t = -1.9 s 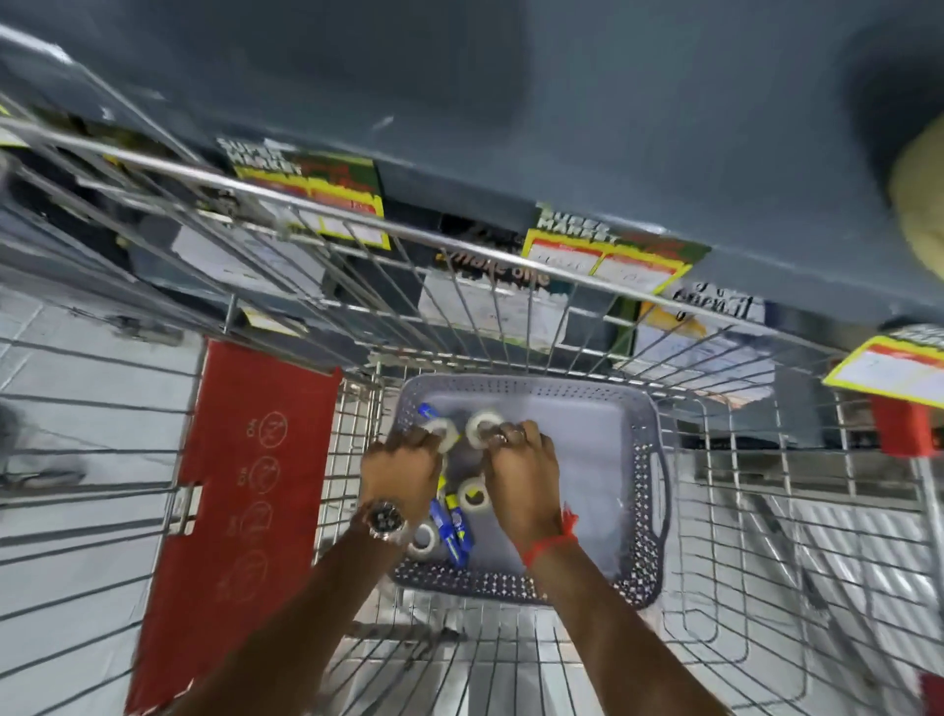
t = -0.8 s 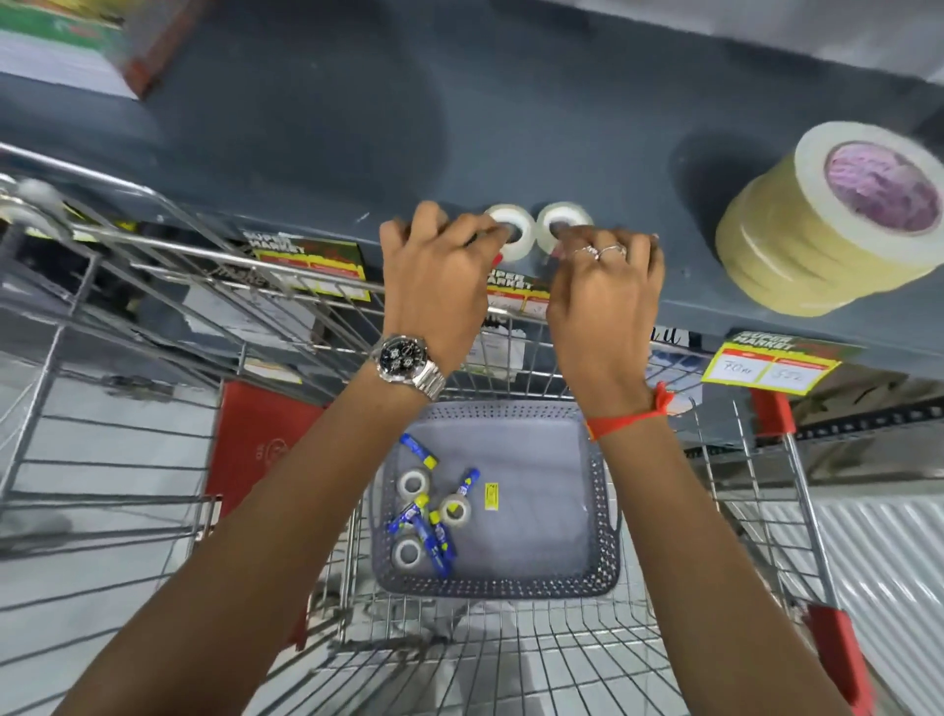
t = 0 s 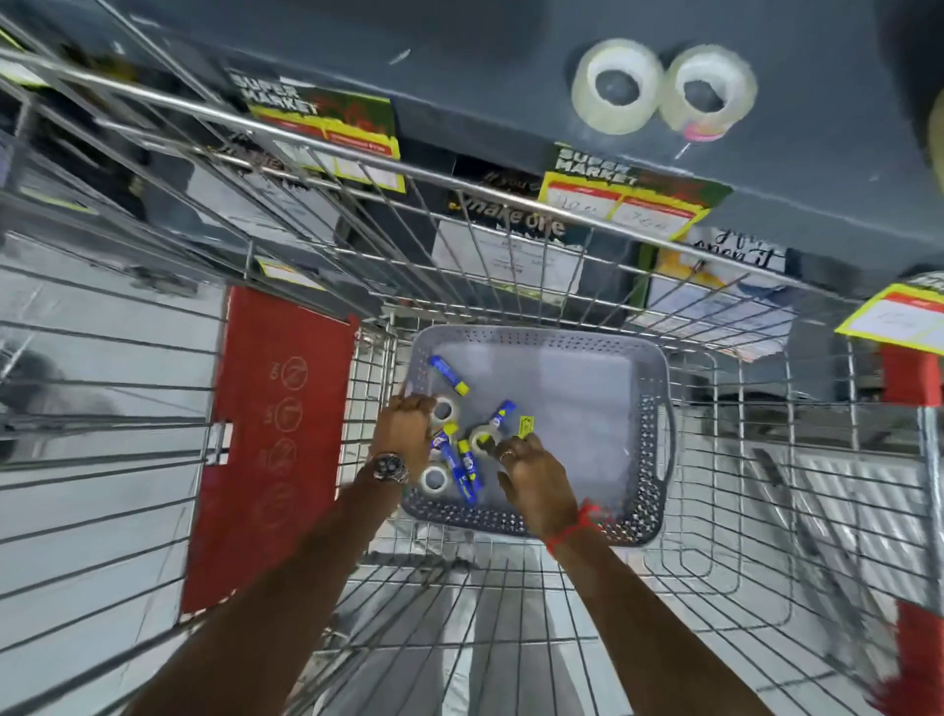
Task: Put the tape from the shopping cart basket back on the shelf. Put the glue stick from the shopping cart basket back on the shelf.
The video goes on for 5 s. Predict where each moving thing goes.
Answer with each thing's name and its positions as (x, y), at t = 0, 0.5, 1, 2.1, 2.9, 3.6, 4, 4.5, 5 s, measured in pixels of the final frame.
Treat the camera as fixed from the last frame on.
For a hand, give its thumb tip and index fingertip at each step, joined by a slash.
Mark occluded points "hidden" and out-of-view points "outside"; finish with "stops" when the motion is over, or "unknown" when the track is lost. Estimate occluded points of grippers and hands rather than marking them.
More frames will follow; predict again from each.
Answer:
small clear tape roll: (444, 410) (454, 410) (463, 410) (634, 66) (631, 58) (620, 62) stops
small clear tape roll: (484, 440) (486, 444) (487, 438) (725, 72) (707, 80) (724, 77) stops
small clear tape roll: hidden hidden hidden (443, 458) (443, 458) (443, 458) (443, 458) (440, 435) (467, 423)
left hand: (418, 433)/(429, 409) (434, 443)/(422, 446) (422, 460)/(446, 424) (561, 145)/(598, 87) (599, 116)/(600, 63) (563, 182)/(555, 113) (447, 471)/(446, 464) (456, 463)/(453, 481) (452, 473)/(453, 466)
right hand: (509, 514)/(488, 473) (503, 469)/(493, 477) (495, 489)/(495, 469) (738, 96)/(725, 48) (717, 109)/(722, 75) (657, 227)/(694, 161) (495, 478)/(491, 463) (452, 465)/(458, 462) (484, 450)/(482, 447)

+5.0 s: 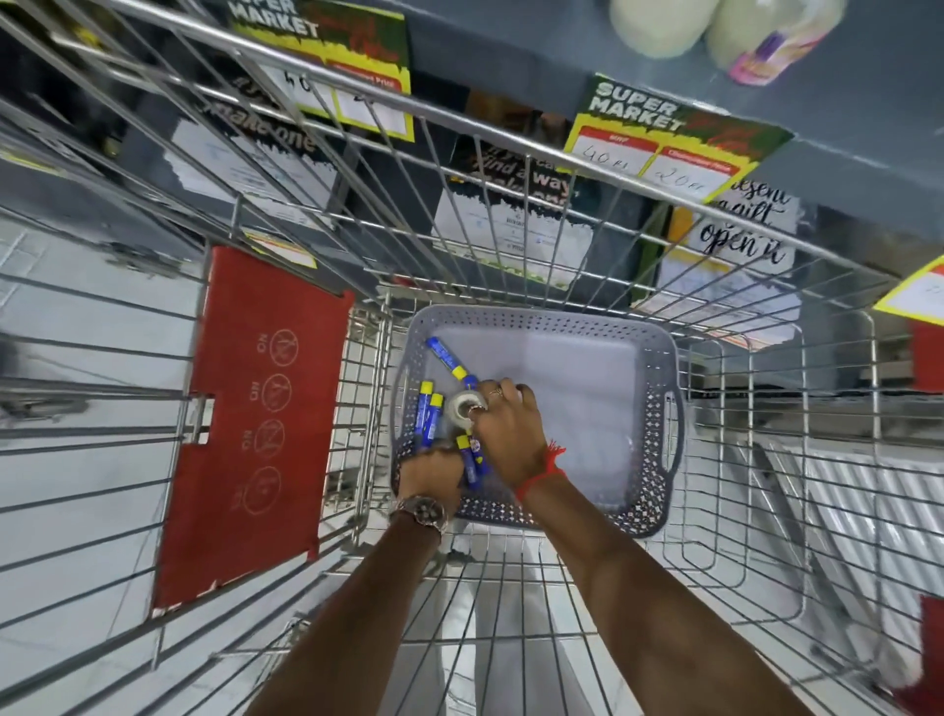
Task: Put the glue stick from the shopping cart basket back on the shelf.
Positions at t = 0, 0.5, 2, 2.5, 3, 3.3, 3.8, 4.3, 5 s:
small clear tape roll: hidden (500, 399) outside stops
small clear tape roll: (468, 407) (541, 390) outside stops
blue glue stick with yellow cap: (445, 357) (445, 357) (445, 357) (439, 353) (434, 349) (432, 342) (461, 348) outside outside
blue glue stick with yellow cap: (470, 382) (470, 382) (470, 382) (470, 382) (470, 382) (472, 401) (503, 365) outside outside
left hand: (449, 461)/(450, 454) (485, 450)/(487, 440) outside (498, 325)/(503, 260) (451, 381)/(470, 353) (444, 372)/(453, 370) (452, 357)/(453, 341) outside outside
right hand: (484, 437)/(481, 434) (533, 421)/(527, 395) (827, 44)/outside (642, 317)/(634, 292) (471, 422)/(487, 412) (477, 415)/(483, 401) (497, 375)/(512, 365) outside outside

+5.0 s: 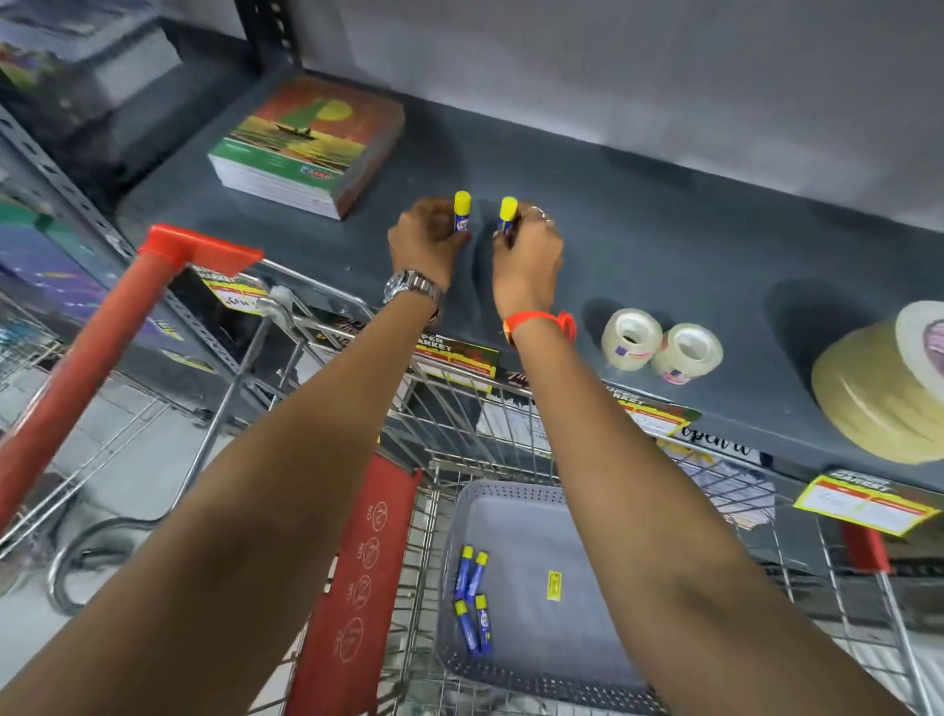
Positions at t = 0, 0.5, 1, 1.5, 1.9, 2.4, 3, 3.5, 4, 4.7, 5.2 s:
blue glue stick with yellow cap: (463, 570) (463, 570) (463, 570) (481, 562) (494, 556) (491, 470) (441, 243) (454, 241) stops
blue glue stick with yellow cap: (476, 574) (476, 574) (476, 574) (515, 562) (542, 569) (531, 481) (504, 250) (495, 248) stops
blue glue stick with yellow cap: (482, 623) (482, 623) (482, 623) (482, 623) (482, 623) (482, 623) (482, 623) (482, 623) (482, 623) (482, 623) (484, 570)
left hand: (470, 242)/(453, 218) (452, 291)/(426, 239) (464, 551)/(460, 545) (467, 557)/(464, 556) (485, 562)/(485, 552) (500, 476)/(488, 465) (450, 262)/(435, 244) (461, 270)/(447, 249) (460, 275)/(442, 252) (481, 601)/(471, 596) (475, 602)/(460, 609)
right hand: (512, 226)/(512, 215) (533, 347)/(563, 304) (486, 571)/(493, 584) (496, 559)/(507, 577) (536, 564)/(541, 575) (523, 494)/(541, 475) (495, 268)/(500, 253) (485, 268)/(493, 250) (480, 272)/(497, 248) (499, 596)/(508, 598) (466, 583)/(487, 581)

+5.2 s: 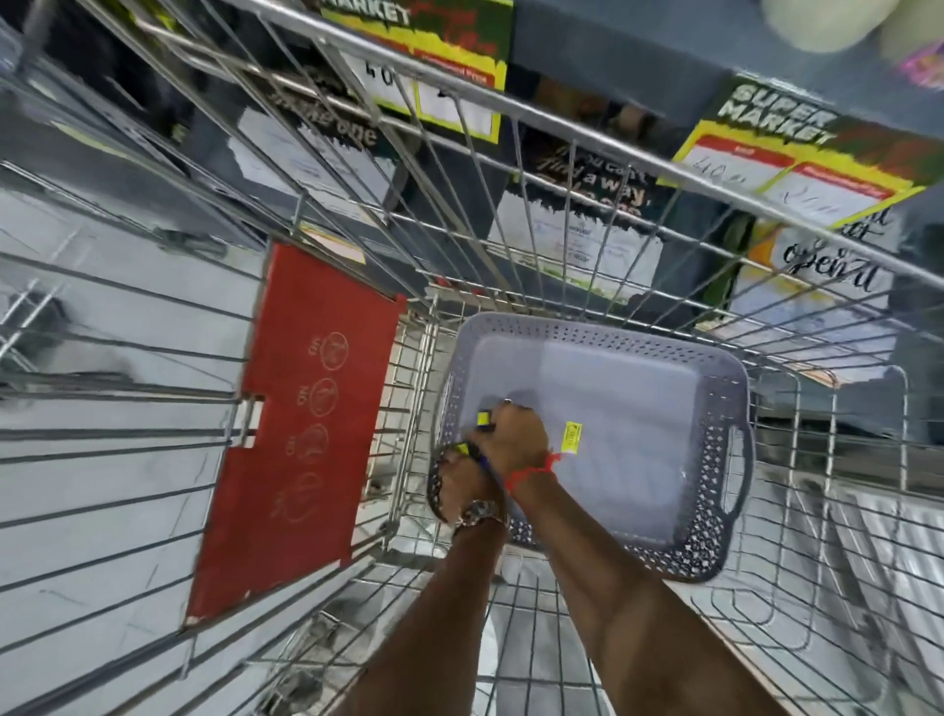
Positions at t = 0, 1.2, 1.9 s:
blue glue stick with yellow cap: (475, 458) hidden outside
left hand: (474, 451)/(458, 456) outside outside
right hand: (465, 430)/(490, 429) outside outside

